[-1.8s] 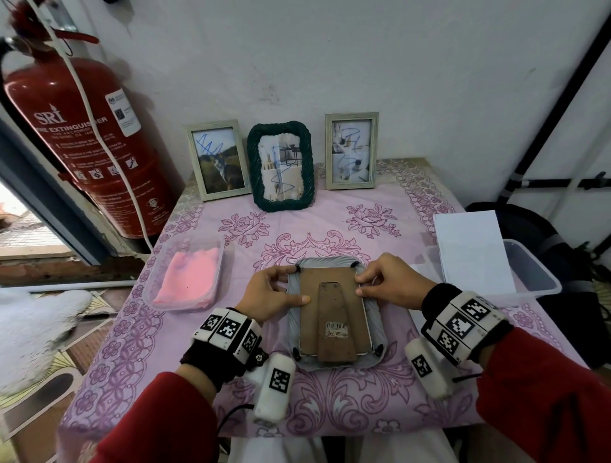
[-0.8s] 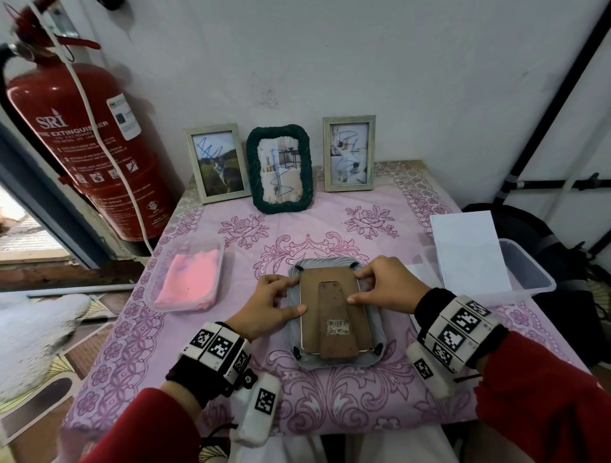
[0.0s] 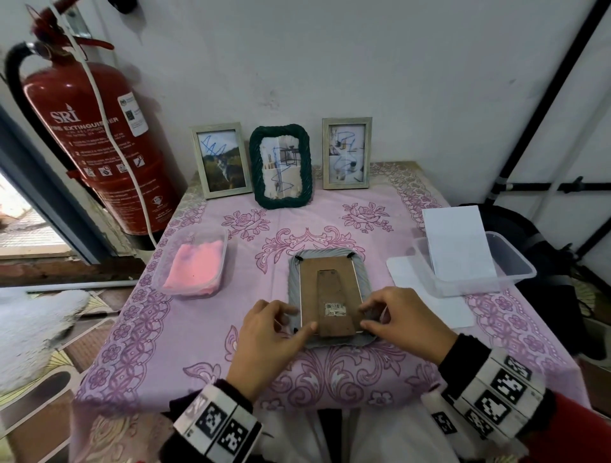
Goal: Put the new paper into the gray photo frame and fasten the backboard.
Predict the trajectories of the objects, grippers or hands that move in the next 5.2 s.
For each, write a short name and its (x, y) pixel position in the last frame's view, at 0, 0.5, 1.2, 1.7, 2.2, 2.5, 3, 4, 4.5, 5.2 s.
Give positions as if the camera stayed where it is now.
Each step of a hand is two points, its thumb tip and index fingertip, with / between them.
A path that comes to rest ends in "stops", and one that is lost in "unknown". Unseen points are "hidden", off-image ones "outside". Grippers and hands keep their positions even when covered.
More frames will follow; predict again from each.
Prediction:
left hand: (315, 321)/(300, 308) (322, 335)/(302, 321) (320, 334)/(300, 321) (311, 328)/(301, 321) (336, 332)/(324, 304) (335, 333)/(323, 309) (325, 326)/(302, 305) (322, 328)/(306, 308) (323, 329)/(300, 327) (322, 330)/(300, 329)
right hand: (361, 320)/(359, 308) (352, 331)/(355, 308) (354, 329)/(354, 311) (358, 334)/(356, 312) (356, 334)/(357, 312) (356, 328)/(356, 309) (357, 326)/(356, 308) (363, 331)/(354, 315) (366, 331)/(362, 315) (369, 331)/(373, 320)

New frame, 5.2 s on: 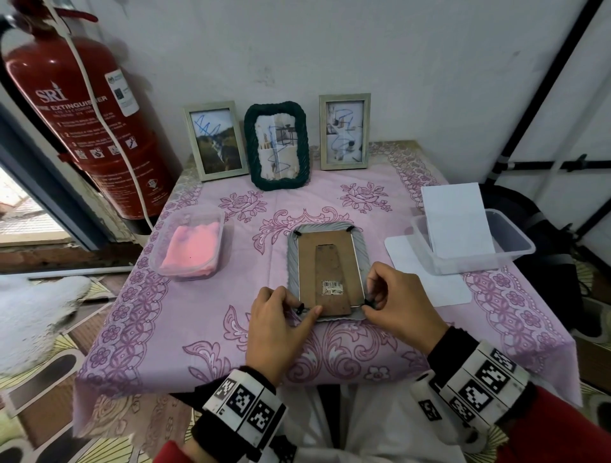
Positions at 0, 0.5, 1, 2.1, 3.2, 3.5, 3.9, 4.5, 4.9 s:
gray photo frame: (328, 271) (329, 273) (329, 273) (330, 271) (330, 272) (330, 272) (330, 273) (330, 269) (337, 218)
left hand: (320, 308)/(298, 307) (320, 307)/(297, 307) (319, 307)/(298, 309) (346, 305)/(360, 292) (307, 315)/(298, 302) (307, 311)/(303, 306) (305, 308)/(300, 301) (296, 287)/(293, 282) (321, 263)/(316, 244)
right hand: (367, 308)/(370, 297) (363, 303)/(371, 293) (365, 305)/(372, 297) (370, 306)/(365, 290) (365, 306)/(358, 287) (365, 307)/(360, 284) (365, 304)/(358, 286) (337, 287)/(327, 274) (332, 214)/(329, 195)

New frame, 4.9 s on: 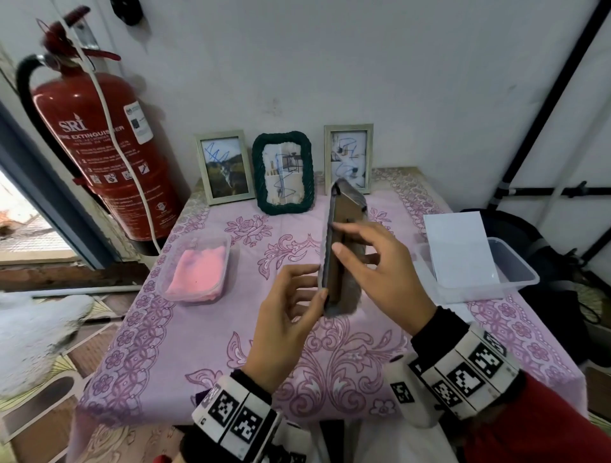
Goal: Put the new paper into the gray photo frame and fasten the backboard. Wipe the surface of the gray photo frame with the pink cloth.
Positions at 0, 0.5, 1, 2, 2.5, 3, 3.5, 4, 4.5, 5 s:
gray photo frame: (342, 248) (339, 231) (331, 255) (315, 301) stops
pink cloth: (198, 273) (198, 273) (198, 273) (198, 273) (198, 273) (208, 269) (202, 244) (318, 293) (322, 293) (314, 295)
left hand: (326, 293)/(322, 274) (339, 286)/(340, 261) (292, 261)/(280, 231) (288, 307)/(274, 275) (230, 251)/(233, 235) (215, 279)/(218, 260) (201, 239)/(203, 224) (328, 278)/(328, 271) (319, 303)/(323, 279) (293, 336)/(290, 269)
right hand: (336, 245)/(334, 225) (348, 224)/(356, 214) (369, 238)/(370, 227) (336, 306)/(344, 271) (339, 306)/(347, 273) (339, 306)/(347, 273) (339, 306)/(346, 273) (341, 306)/(347, 274) (356, 301)/(346, 276) (313, 292)/(312, 257)

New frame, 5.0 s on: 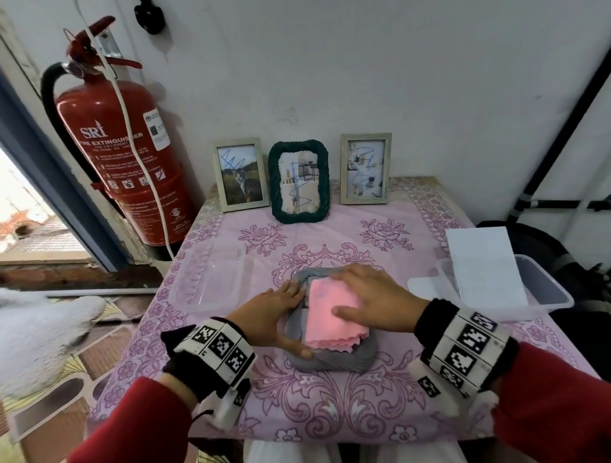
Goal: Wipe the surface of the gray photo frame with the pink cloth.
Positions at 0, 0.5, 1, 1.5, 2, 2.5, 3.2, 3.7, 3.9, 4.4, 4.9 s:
pink cloth: (334, 313) (309, 329) (318, 285) (325, 317) (323, 323) (320, 290) (331, 300) (333, 318) (320, 299) (318, 288) (332, 292)
right hand: (330, 307)/(329, 269) (320, 332)/(320, 329) (334, 291)/(334, 296) (345, 332)/(332, 320) (342, 345)/(332, 337) (333, 298)/(323, 287) (343, 303)/(346, 298) (357, 337)/(341, 322) (335, 305)/(322, 291) (336, 294)/(324, 291) (367, 282)/(342, 272)

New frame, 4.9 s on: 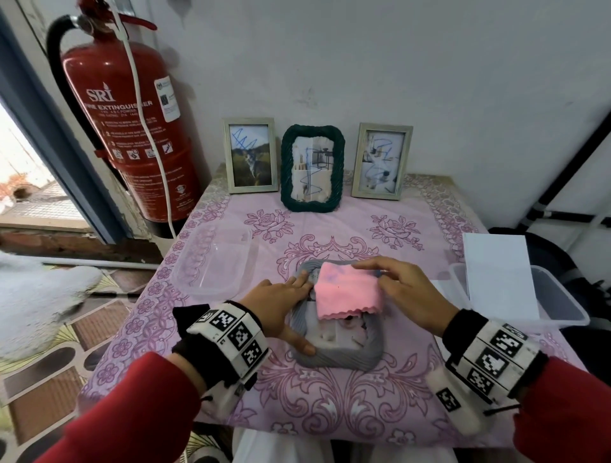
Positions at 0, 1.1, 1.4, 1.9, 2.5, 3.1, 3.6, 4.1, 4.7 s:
pink cloth: (347, 290) (349, 272) (342, 273) (344, 286) (334, 307) (341, 301) (324, 321) (325, 288) (331, 281)
left hand: (310, 351)/(315, 277) (340, 248)/(335, 248) (344, 249)/(338, 245) (336, 268)/(333, 251) (325, 297)/(318, 267) (314, 343)/(313, 268) (314, 345)/(312, 267) (315, 348)/(318, 269) (315, 347)/(317, 268)
right hand: (377, 280)/(352, 267) (363, 261)/(356, 250) (355, 266)/(345, 270) (361, 254)/(365, 245) (345, 288)/(336, 273) (344, 308)/(332, 300) (329, 328)/(315, 320) (328, 300)/(310, 294) (338, 292)/(325, 285)

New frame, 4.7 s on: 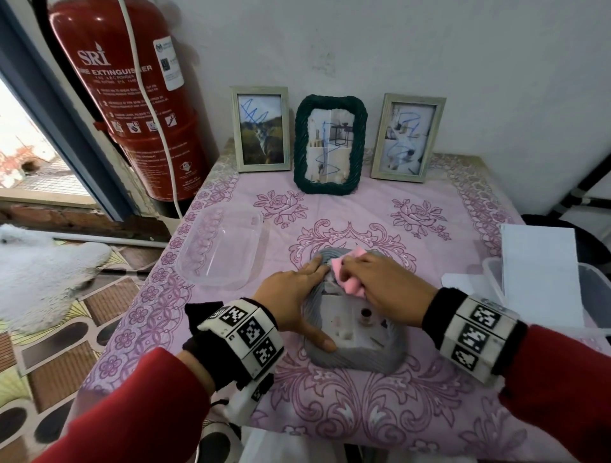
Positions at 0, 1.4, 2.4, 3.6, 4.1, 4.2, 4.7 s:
pink cloth: (348, 273) (414, 284) (416, 277) (223, 235) (201, 252) stops
left hand: (331, 346)/(334, 258) (355, 331)/(360, 290) (349, 330)/(363, 285) (216, 232)/(221, 191) (248, 239)/(255, 212) (287, 247)/(297, 223) (362, 334)/(369, 279)
right hand: (356, 286)/(342, 278) (414, 286)/(396, 287) (421, 277)/(400, 279) (365, 297)/(352, 279) (363, 300)/(366, 269) (362, 302)/(371, 267) (371, 298)/(373, 258)

